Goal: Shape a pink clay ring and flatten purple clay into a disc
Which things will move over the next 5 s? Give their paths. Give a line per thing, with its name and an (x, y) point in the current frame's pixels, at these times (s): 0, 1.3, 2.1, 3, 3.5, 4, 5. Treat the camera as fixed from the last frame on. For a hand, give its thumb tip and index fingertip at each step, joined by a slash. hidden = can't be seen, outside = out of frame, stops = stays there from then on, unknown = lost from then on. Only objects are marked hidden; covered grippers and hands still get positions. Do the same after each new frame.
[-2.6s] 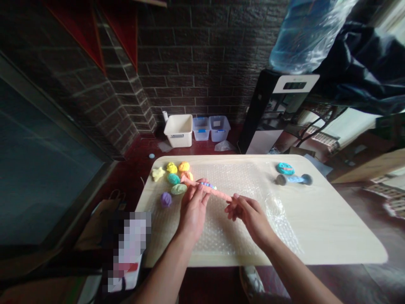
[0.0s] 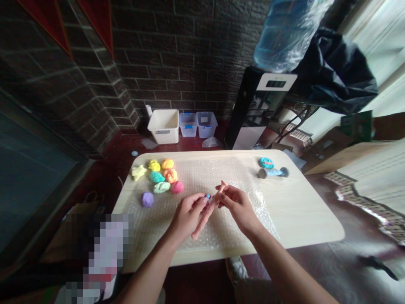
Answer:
pink clay strip: (209, 210) (212, 208) (210, 210) (212, 185) (208, 197) (209, 202) (211, 214)
small blue and purple beaded piece: (207, 198) (195, 193) (199, 200) hidden hidden hidden hidden
left hand: (209, 198)/(212, 203) (197, 191)/(197, 189) (202, 194)/(202, 195) (197, 187)/(199, 187) (196, 187)/(197, 188) (187, 184)/(191, 192) (205, 208)/(197, 218)
right hand: (217, 192)/(215, 191) (219, 192)/(220, 191) (218, 194)/(219, 195) (228, 184)/(229, 183) (227, 184)/(225, 184) (230, 183)/(225, 189) (216, 208)/(215, 218)

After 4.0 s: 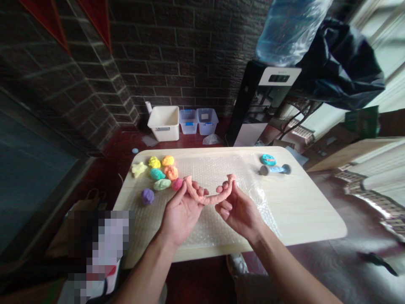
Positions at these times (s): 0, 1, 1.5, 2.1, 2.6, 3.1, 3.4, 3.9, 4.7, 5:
pink clay strip: (210, 199) (212, 211) (212, 212) (209, 214) (210, 214) (210, 215) (209, 216) (213, 204) (212, 211) (211, 211)
left hand: (188, 181)/(192, 189) (206, 206)/(198, 215) (208, 208)/(198, 216) (206, 194)/(202, 210) (207, 196)/(206, 209) (209, 197)/(205, 212) (210, 199)/(205, 214) (212, 200)/(210, 200) (211, 202)/(211, 194) (212, 201)/(213, 199)
right hand: (231, 180)/(226, 186) (217, 206)/(217, 216) (215, 206)/(216, 221) (215, 201)/(213, 211) (213, 197)/(211, 209) (211, 200)/(211, 213) (211, 202)/(211, 217) (214, 204)/(215, 200) (215, 200)/(209, 195) (214, 204)/(210, 197)

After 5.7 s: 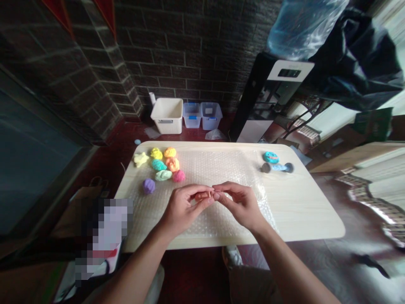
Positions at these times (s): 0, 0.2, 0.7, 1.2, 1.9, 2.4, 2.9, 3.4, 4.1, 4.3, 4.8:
left hand: (214, 198)/(214, 192) (214, 201)/(210, 185) (212, 196)/(212, 192) (212, 197)/(212, 192) (211, 192)/(212, 189) stops

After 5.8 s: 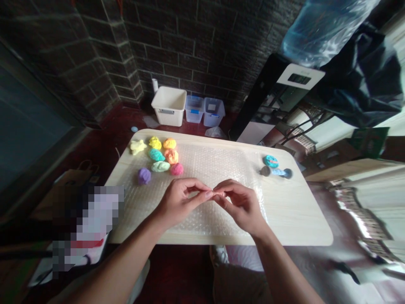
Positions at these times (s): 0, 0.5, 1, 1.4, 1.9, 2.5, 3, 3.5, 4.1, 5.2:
left hand: (214, 194)/(213, 194) (212, 196)/(212, 194) (214, 197)/(214, 193) (215, 198)/(212, 183) (214, 198)/(214, 196) (214, 195)/(212, 189) (215, 196)/(214, 192) stops
right hand: (215, 197)/(214, 195) (213, 200)/(211, 199) (216, 197)/(216, 196) (218, 195)/(217, 191) (216, 198)/(215, 197) (221, 192)/(220, 188) (216, 197)/(215, 190) (222, 193)/(219, 188) (220, 196)/(217, 193) (218, 196)/(215, 193)

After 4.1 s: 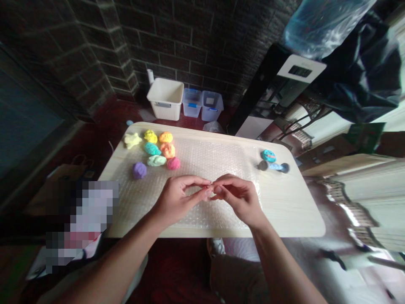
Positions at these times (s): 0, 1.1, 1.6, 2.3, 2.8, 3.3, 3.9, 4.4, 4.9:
left hand: (212, 191)/(212, 185) (212, 190)/(212, 188) (211, 191)/(211, 187) (211, 188)/(211, 187) (211, 185)/(214, 180) (209, 189)/(210, 184) (209, 181)/(209, 177) (212, 188)/(212, 185) (213, 186)/(210, 174)
right hand: (217, 190)/(214, 187) (215, 190)/(212, 188) (219, 187)/(216, 184) (216, 187)/(213, 183) (220, 183)/(217, 176) (215, 190)/(211, 187) (219, 182)/(218, 180) (216, 189)/(211, 186) (222, 179)/(219, 176)

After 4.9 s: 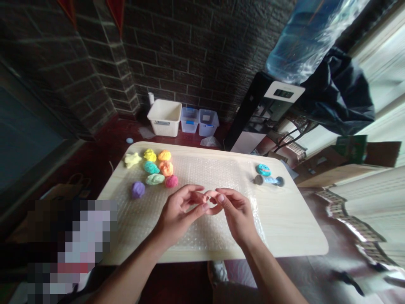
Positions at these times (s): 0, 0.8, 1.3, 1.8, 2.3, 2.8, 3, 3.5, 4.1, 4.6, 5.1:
pink clay strip: (211, 203) (209, 206) (209, 209) (206, 211) (205, 212) (209, 199) (209, 200) (207, 201) (201, 210) (205, 235) (210, 209)
left hand: (210, 203)/(206, 191) (206, 203)/(211, 199) (205, 208)/(212, 210) (205, 204)/(205, 203) (206, 205)/(206, 205) (206, 197)/(208, 195) (208, 199)/(210, 195) (202, 191)/(205, 200) (197, 198)/(201, 197) (205, 220)/(206, 219) (214, 211)/(211, 190)
right hand: (218, 197)/(215, 193) (213, 206)/(211, 203) (209, 212)/(209, 211) (213, 205)/(211, 204) (208, 209)/(207, 206) (219, 194)/(215, 192) (216, 196)/(214, 195) (219, 193)/(216, 191) (211, 206)/(211, 203) (213, 229)/(211, 226) (224, 203)/(222, 199)

